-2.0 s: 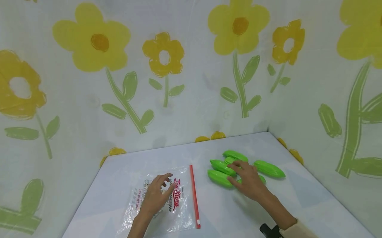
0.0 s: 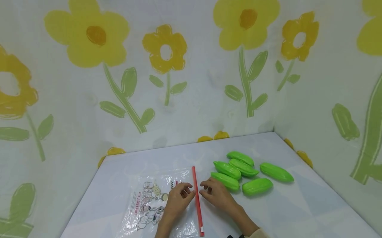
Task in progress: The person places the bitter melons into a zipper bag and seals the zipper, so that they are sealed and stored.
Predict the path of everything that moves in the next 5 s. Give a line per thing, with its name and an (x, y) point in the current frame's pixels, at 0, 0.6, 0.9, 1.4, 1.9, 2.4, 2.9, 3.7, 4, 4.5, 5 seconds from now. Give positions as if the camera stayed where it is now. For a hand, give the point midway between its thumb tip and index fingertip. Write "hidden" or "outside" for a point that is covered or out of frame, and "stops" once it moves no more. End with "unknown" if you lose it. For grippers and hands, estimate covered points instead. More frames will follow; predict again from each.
left hand: (193, 190) (194, 192) (194, 193) (193, 194) (190, 192) (187, 191) (182, 187) (174, 185) (171, 184) (166, 182) (174, 186)
right hand: (199, 191) (196, 192) (195, 194) stops

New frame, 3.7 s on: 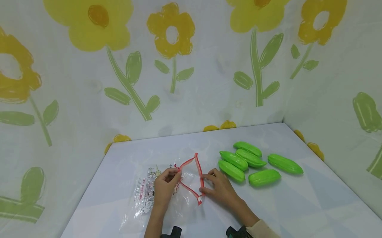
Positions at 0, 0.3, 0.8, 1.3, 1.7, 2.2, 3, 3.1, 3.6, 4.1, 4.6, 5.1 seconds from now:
green bitter melon: (232, 171) (232, 171) (232, 171) (232, 171) (232, 171) (232, 171) (231, 171) (231, 171) (227, 171) (220, 170) (210, 172) (202, 172)
left hand: (179, 173) (176, 172) (171, 171) (179, 174) (182, 175) stops
right hand: (199, 185) (199, 185) (199, 185) (199, 185) (209, 176) (231, 170) (237, 175) (236, 175) (234, 176) (227, 174) (217, 176) (208, 176)

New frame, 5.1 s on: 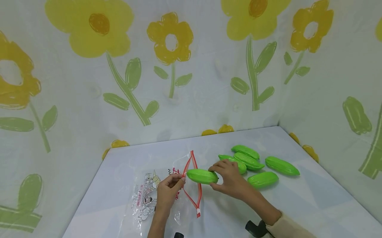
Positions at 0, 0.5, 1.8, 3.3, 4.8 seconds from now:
green bitter melon: (202, 176) (198, 176) (189, 178) (186, 186) (186, 186)
right hand: (208, 180) (202, 180) (191, 180) (230, 179) (266, 179)

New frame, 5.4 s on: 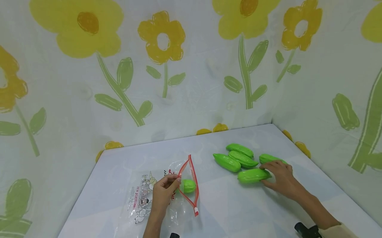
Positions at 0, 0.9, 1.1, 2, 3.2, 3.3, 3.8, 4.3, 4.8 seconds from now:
green bitter melon: (254, 176) (229, 179) (223, 180) (209, 182) (198, 182) (198, 182) (195, 181) (192, 180) (189, 179)
right hand: (260, 175) (235, 179) (229, 180) (215, 183) (203, 182) (202, 182) (198, 181) (195, 181) (192, 181)

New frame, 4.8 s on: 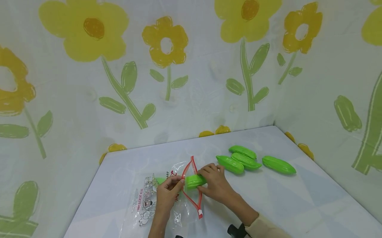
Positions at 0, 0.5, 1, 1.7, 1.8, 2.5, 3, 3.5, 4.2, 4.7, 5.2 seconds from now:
green bitter melon: (193, 181) (190, 180) (188, 180) (184, 185) (186, 190) stops
green bitter melon: (231, 165) (231, 165) (231, 165) (231, 165) (231, 165) (231, 165) (230, 164) (230, 164) (225, 172) (215, 190) (210, 189)
right hand: (196, 183) (192, 182) (187, 182) (190, 179) (194, 177) (227, 166) (234, 166) (235, 168) (231, 176) (223, 193) (217, 192)

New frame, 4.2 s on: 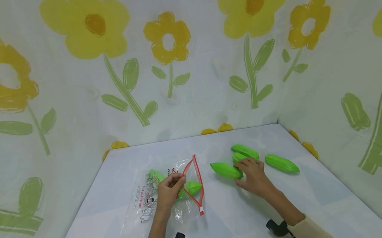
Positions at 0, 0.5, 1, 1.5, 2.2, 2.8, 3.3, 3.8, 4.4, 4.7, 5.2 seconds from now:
green bitter melon: (227, 171) (217, 189) (212, 188) (207, 183) (200, 179) (197, 179) (193, 180) stops
green bitter melon: (242, 158) (242, 158) (242, 158) (242, 158) (242, 158) (242, 158) (242, 158) (242, 158) (242, 158) (252, 161) (252, 161)
right hand: (234, 174) (225, 191) (219, 190) (213, 186) (205, 183) (200, 184) (194, 186) (210, 178) (244, 162) (248, 162) (248, 162)

